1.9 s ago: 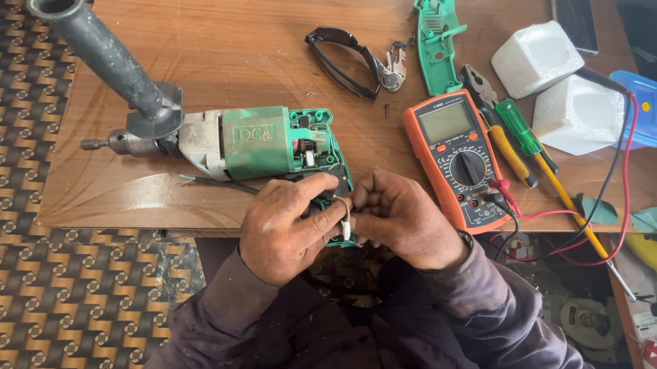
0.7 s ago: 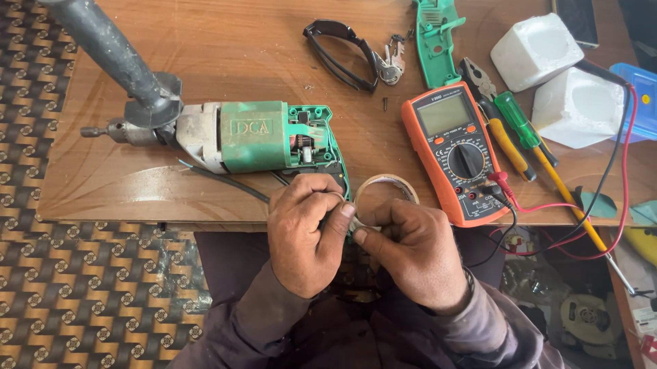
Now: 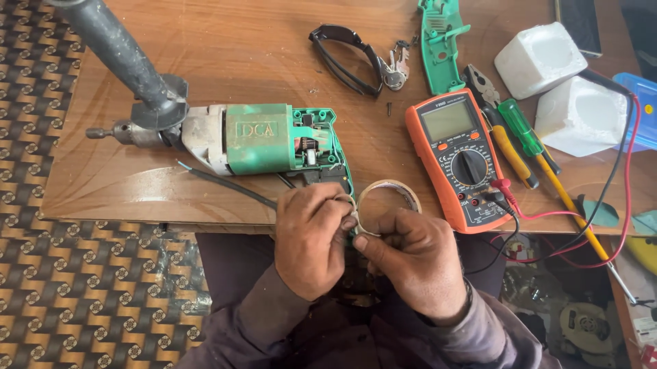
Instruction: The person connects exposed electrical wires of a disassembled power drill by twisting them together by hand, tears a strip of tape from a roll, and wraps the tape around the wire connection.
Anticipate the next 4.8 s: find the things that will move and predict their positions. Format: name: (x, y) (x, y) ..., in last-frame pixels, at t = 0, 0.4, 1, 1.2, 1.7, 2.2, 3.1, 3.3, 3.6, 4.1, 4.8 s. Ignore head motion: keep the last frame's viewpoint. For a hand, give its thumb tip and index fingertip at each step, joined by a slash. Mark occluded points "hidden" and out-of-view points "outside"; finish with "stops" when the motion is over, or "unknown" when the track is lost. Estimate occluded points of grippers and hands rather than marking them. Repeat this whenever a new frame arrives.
thin brown and blue drill wires: (351, 210) (348, 211) (346, 210) (351, 209) (346, 212) (351, 208) (358, 207) (361, 207) (359, 209) (360, 212) (361, 200)
black power cord: (241, 190) (240, 187) (242, 187) (243, 185) (241, 186) (242, 189) (240, 199) (240, 193) (244, 195) (246, 187) (277, 171)
left hand: (345, 220)/(348, 210) (339, 221)/(346, 211) (334, 221)/(341, 216) (340, 215)/(343, 210) (345, 214)/(327, 210) (350, 230)/(351, 212) (352, 221)/(351, 203) (361, 219)/(357, 200) (361, 223)/(358, 204) (360, 225)/(360, 210) (359, 212)/(357, 198)
right hand: (359, 242)/(365, 238) (340, 257)/(355, 232) (351, 226)/(352, 221) (351, 223)/(351, 218) (348, 229)/(344, 212) (352, 230)/(354, 212) (370, 218)/(373, 222) (373, 223)/(377, 226) (372, 227)/(373, 228) (377, 232)/(374, 234) (374, 219)/(381, 220)

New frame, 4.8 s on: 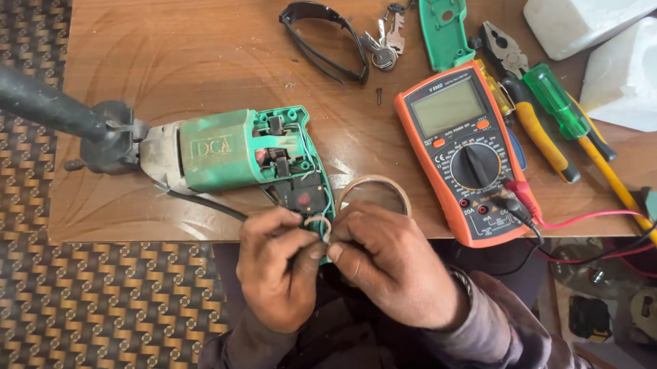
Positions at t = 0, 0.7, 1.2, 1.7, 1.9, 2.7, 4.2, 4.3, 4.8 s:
thin brown and blue drill wires: (320, 228) (318, 228) (322, 240) (327, 238) (330, 238) (316, 245) (310, 244) (307, 244) (290, 249)
black power cord: (216, 206) (215, 203) (216, 201) (220, 204) (214, 208) (189, 227) (174, 246) (173, 245) (168, 242)
left hand: (323, 239)/(315, 226) (317, 244)/(318, 233) (313, 245)/(321, 242) (322, 254)/(320, 235) (327, 258)/(330, 239) (321, 260)/(314, 248) (308, 265)/(307, 246) (304, 266)/(304, 249) (289, 270)/(288, 259)
right hand: (333, 252)/(344, 251) (334, 253)/(334, 244) (323, 255)/(334, 242) (329, 258)/(340, 243) (330, 260)/(343, 240) (323, 260)/(328, 250) (357, 242)/(355, 218) (354, 261)/(355, 238) (305, 288)/(305, 260)

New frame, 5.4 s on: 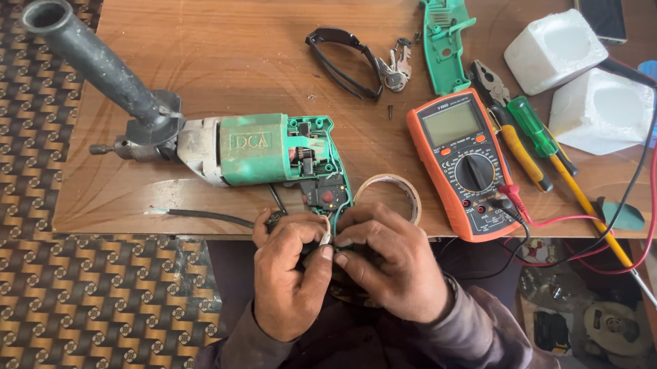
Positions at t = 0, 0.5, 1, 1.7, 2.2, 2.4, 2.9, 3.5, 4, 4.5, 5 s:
roll of white masking tape: (388, 203) (388, 203) (388, 203) (388, 203) (388, 203) (388, 203) (388, 203) (388, 203) (388, 203) (388, 203) (416, 256)
thin brown and blue drill wires: (326, 230) (326, 228) (323, 213) (321, 209) (318, 210) (315, 206) (315, 218) (309, 220) (301, 223) (310, 220) (310, 220)
black power cord: (219, 216) (217, 217) (204, 223) hidden hidden hidden hidden hidden hidden hidden hidden
left hand: (327, 251)/(323, 240) (327, 245)/(319, 238) (322, 232)/(318, 223) (325, 236)/(331, 221) (324, 231)/(327, 220) (323, 229)/(326, 214) (317, 231)/(312, 205) (317, 231)/(304, 207) (307, 237)/(289, 209) (303, 255)/(293, 238) (392, 305)/(371, 254)
right hand: (336, 261)/(343, 236) (351, 238)/(350, 215) (343, 234)/(345, 219) (340, 237)/(347, 226) (340, 233)/(343, 222) (341, 232)/(341, 213) (347, 226)/(333, 211) (338, 236)/(325, 211) (464, 250)/(476, 230) (425, 241)/(431, 213) (436, 297)/(432, 280)

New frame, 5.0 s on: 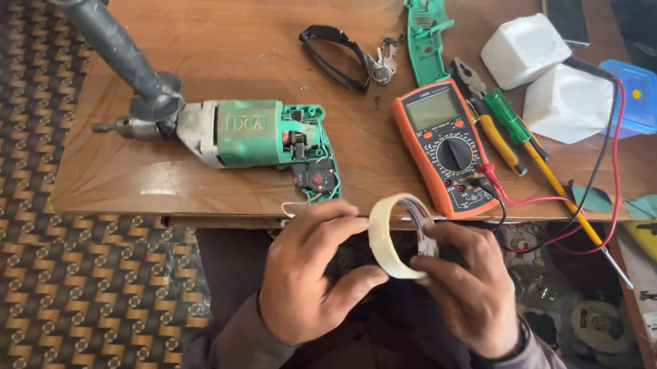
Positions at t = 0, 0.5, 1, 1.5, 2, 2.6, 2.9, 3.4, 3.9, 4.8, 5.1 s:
roll of white masking tape: (402, 237) (410, 240) (422, 261) (412, 248) (429, 264) (429, 247) (429, 256) (436, 263) (450, 260) (389, 170) (384, 169)
strip of white tape: hidden hidden (378, 263) (371, 250) (380, 277) (381, 256) (390, 268) (404, 289) (376, 273) (320, 243) (329, 239)
left hand: (378, 273)/(358, 225) (376, 246)/(376, 233) (369, 250)/(366, 256) (382, 258)/(366, 248) (365, 274)/(374, 270) (388, 263)/(382, 249) (400, 283)/(401, 270) (402, 306)/(401, 288) (408, 281)/(404, 265) (288, 240)/(314, 237) (303, 235)/(303, 215)
right hand: (422, 277)/(417, 256) (426, 280)/(418, 260) (460, 283)/(446, 269) (445, 282)/(433, 251) (455, 304)/(455, 293) (433, 286)/(436, 274) (403, 298)/(416, 267) (417, 299)/(413, 253) (411, 289)/(414, 244) (362, 200)/(366, 180) (368, 235)/(364, 210)

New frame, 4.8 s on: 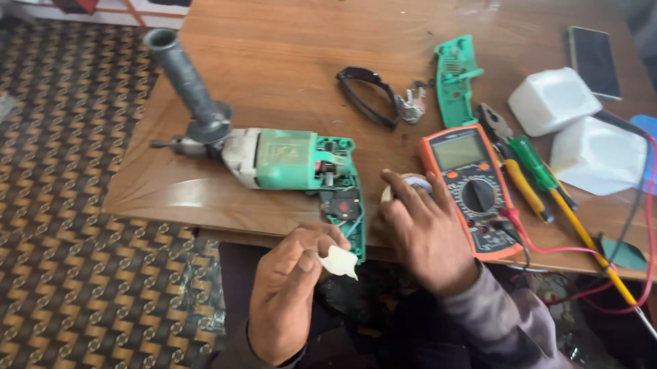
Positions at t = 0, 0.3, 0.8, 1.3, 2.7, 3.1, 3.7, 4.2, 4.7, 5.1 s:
strip of white tape: (340, 262) (348, 259) (359, 260) (358, 265) (374, 320) (355, 310) (352, 307) (379, 272) (348, 273) (345, 268)
left hand: (311, 257)/(334, 256) (324, 253)/(325, 234) (342, 255)/(350, 237) (342, 259)/(347, 241) (362, 315)/(362, 293) (347, 299)/(344, 280) (316, 312)/(320, 253) (329, 248)/(323, 243) (323, 242)/(325, 232) (326, 250)/(321, 237)
right hand: (380, 225)/(386, 205) (386, 259)/(384, 234) (376, 282)/(370, 263) (383, 299)/(377, 282) (367, 325)/(370, 308) (349, 331)/(354, 314) (371, 308)/(357, 296) (386, 274)/(374, 255) (356, 269)/(337, 264) (352, 259)/(338, 256)

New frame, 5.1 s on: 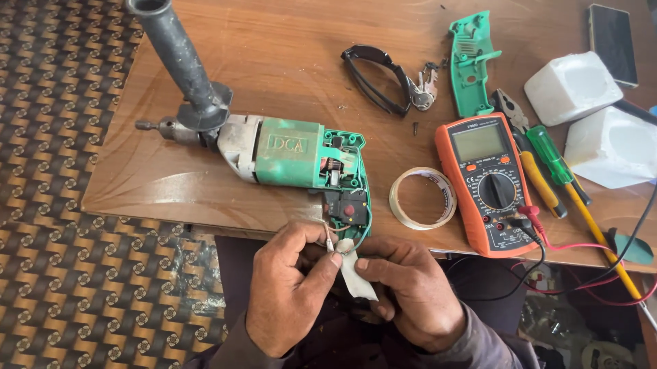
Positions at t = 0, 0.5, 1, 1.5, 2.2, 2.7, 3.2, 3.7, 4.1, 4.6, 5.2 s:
strip of white tape: (354, 273) (365, 277) (360, 279) (365, 280) (355, 277) (362, 277) (363, 266) (364, 276) (362, 264) (346, 269) (337, 262)
thin brown and blue drill wires: (335, 237) (331, 242) (329, 242) (330, 243) (324, 245) (329, 250) (330, 250) (327, 249) (329, 253) (317, 249) (313, 249)
left hand: (337, 256)/(331, 241) (334, 255)/(330, 246) (333, 254)/(326, 243) (334, 256)/(326, 245) (329, 255)/(325, 245) (340, 263)/(337, 248) (337, 265)/(334, 244) (336, 268)/(332, 247) (338, 273)/(330, 246) (325, 259)/(321, 244) (318, 257)/(318, 242)
right hand: (362, 263)/(346, 259) (371, 263)/(351, 255) (367, 264)/(343, 251) (370, 264)/(348, 250) (366, 261)/(366, 232) (343, 277)/(347, 256) (347, 270)/(347, 249) (349, 275)/(341, 266) (349, 270)/(345, 262) (347, 260)/(358, 260) (333, 272)/(333, 261)

